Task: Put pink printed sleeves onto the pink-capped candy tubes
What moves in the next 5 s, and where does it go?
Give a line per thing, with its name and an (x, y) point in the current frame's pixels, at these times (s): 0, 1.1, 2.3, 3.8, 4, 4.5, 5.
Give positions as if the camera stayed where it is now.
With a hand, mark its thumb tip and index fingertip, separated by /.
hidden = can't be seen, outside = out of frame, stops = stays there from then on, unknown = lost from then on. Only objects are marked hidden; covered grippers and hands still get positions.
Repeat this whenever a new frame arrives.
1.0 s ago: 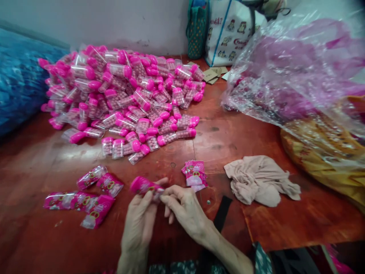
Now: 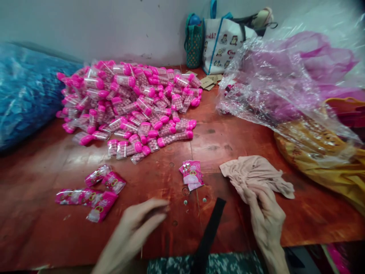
pink printed sleeve: (193, 174) (189, 174) (196, 177) (188, 181) (187, 182) (189, 183) (182, 186)
left hand: (168, 219)/(172, 211) (180, 175)/(180, 171) (188, 175)/(183, 167) (186, 175)/(185, 176) (185, 176)/(183, 175) (187, 176)/(190, 176) (178, 172)/(177, 178)

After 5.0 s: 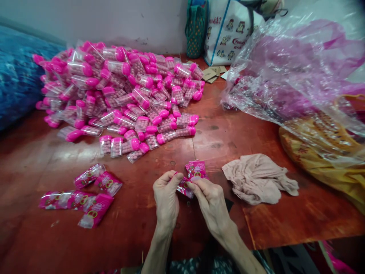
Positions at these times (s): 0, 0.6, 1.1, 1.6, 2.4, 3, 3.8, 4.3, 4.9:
pink printed sleeve: (186, 187) (189, 179) (180, 184) (166, 180) (154, 145) (158, 145) (161, 147) (170, 148) (170, 146)
pink-capped clear candy tube: (185, 132) (185, 132) (185, 132) (185, 132) (192, 137) (186, 152) (187, 154) (191, 156) (190, 157)
left hand: (182, 173)/(181, 179) (184, 181)/(178, 180) (169, 178)/(168, 182) (165, 172)/(167, 173) (152, 138)/(147, 140) (155, 138)/(152, 139) (164, 140)/(163, 140) (177, 147)/(176, 142) (178, 146)/(169, 138)
right hand: (191, 183)/(188, 193) (195, 180)/(192, 192) (189, 182)/(194, 200) (177, 169)/(184, 187) (183, 139)/(187, 136) (197, 148)/(194, 144) (202, 154)/(194, 147) (195, 154)/(189, 154) (194, 157)/(188, 149)

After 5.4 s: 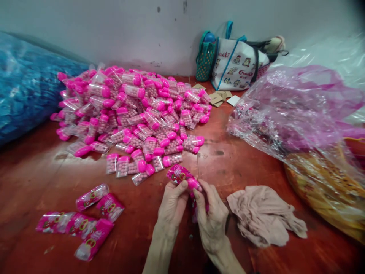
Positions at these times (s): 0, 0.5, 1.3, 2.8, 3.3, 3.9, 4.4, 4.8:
pink printed sleeve: (179, 175) (181, 172) (182, 168) (190, 165) (206, 168) (218, 177) (218, 177) (213, 178)
pink-capped clear candy tube: (197, 190) (197, 187) (195, 185) (194, 182) (198, 184) (202, 192) (202, 191) (199, 190)
left hand: (189, 181)/(188, 178) (189, 183)/(192, 178) (192, 178)/(194, 180) (197, 184)/(200, 180) (203, 189)/(204, 195) (210, 200)/(208, 203) (210, 198)/(205, 203) (207, 194)/(200, 201)
right hand: (199, 192)/(196, 181) (202, 191)/(196, 187) (199, 191)/(192, 193) (201, 191)/(193, 190) (203, 179)/(200, 181) (205, 184)/(204, 181) (205, 186)/(203, 183) (198, 188)/(198, 187)

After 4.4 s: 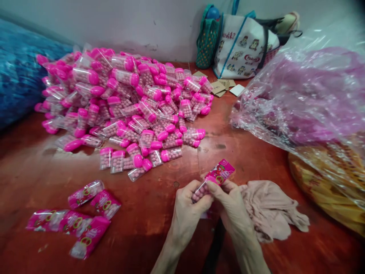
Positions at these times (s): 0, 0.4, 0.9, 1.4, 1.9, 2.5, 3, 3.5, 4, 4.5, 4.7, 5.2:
pink printed sleeve: (221, 173) (214, 174) (212, 171) (226, 174) (224, 175) (231, 174) (229, 192) (222, 192) (217, 194) (215, 190) (211, 189) (212, 187)
pink-capped clear candy tube: (203, 189) (200, 188) (202, 186) (209, 190) (210, 190) (220, 193) (224, 228) (221, 230) (214, 232) (212, 224) (211, 224) (209, 218)
left hand: (211, 195)/(206, 200) (208, 192)/(201, 199) (206, 187)/(206, 198) (218, 193)/(214, 202) (217, 193)/(215, 201) (217, 196)/(222, 187) (216, 215)/(228, 205) (207, 224)/(226, 216) (206, 219)/(212, 218) (197, 217)/(215, 213) (195, 215)/(210, 210) (195, 209)/(204, 212)
right hand: (206, 183)/(204, 179) (199, 185)/(198, 183) (208, 180)/(202, 182) (214, 177)/(213, 177) (210, 180)/(208, 185) (231, 181)/(214, 183) unknown

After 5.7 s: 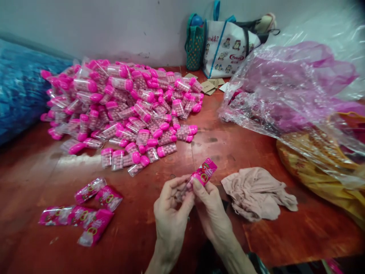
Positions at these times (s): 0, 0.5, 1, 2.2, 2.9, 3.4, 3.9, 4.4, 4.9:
pink printed sleeve: (204, 172) (209, 172) (212, 172) (212, 162) (196, 160) (196, 160) (191, 162) (192, 164) (182, 160)
pink-capped clear candy tube: (187, 190) (194, 188) (200, 192) (201, 181) (190, 178) (193, 180) (188, 179) (190, 181) (183, 180)
left hand: (192, 192)/(185, 180) (197, 194)/(193, 180) (203, 198)/(203, 190) (194, 181)/(200, 181) (195, 181)/(188, 175) (194, 177)/(189, 174) (193, 179)/(184, 176) (193, 177)/(190, 182) (187, 178)/(185, 180)
right hand: (196, 180)/(190, 178) (202, 183)/(199, 182) (205, 182)/(202, 175) (206, 172)/(200, 168) (202, 179)/(199, 171) (202, 176)/(198, 175) (200, 177)/(197, 174) (198, 176)/(196, 180) (194, 181)/(189, 181)

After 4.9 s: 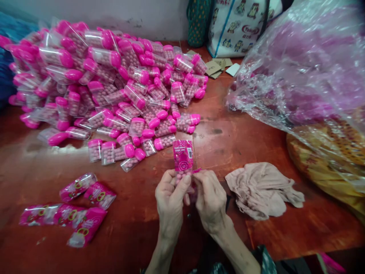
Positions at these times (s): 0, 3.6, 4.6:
pink-capped clear candy tube: (184, 179) (189, 184) (199, 183)
left hand: (190, 176)/(187, 178) (188, 177)/(195, 177) (187, 180)/(187, 174)
right hand: (198, 180)/(191, 180) (271, 252)/(255, 222) (198, 182)/(193, 190)

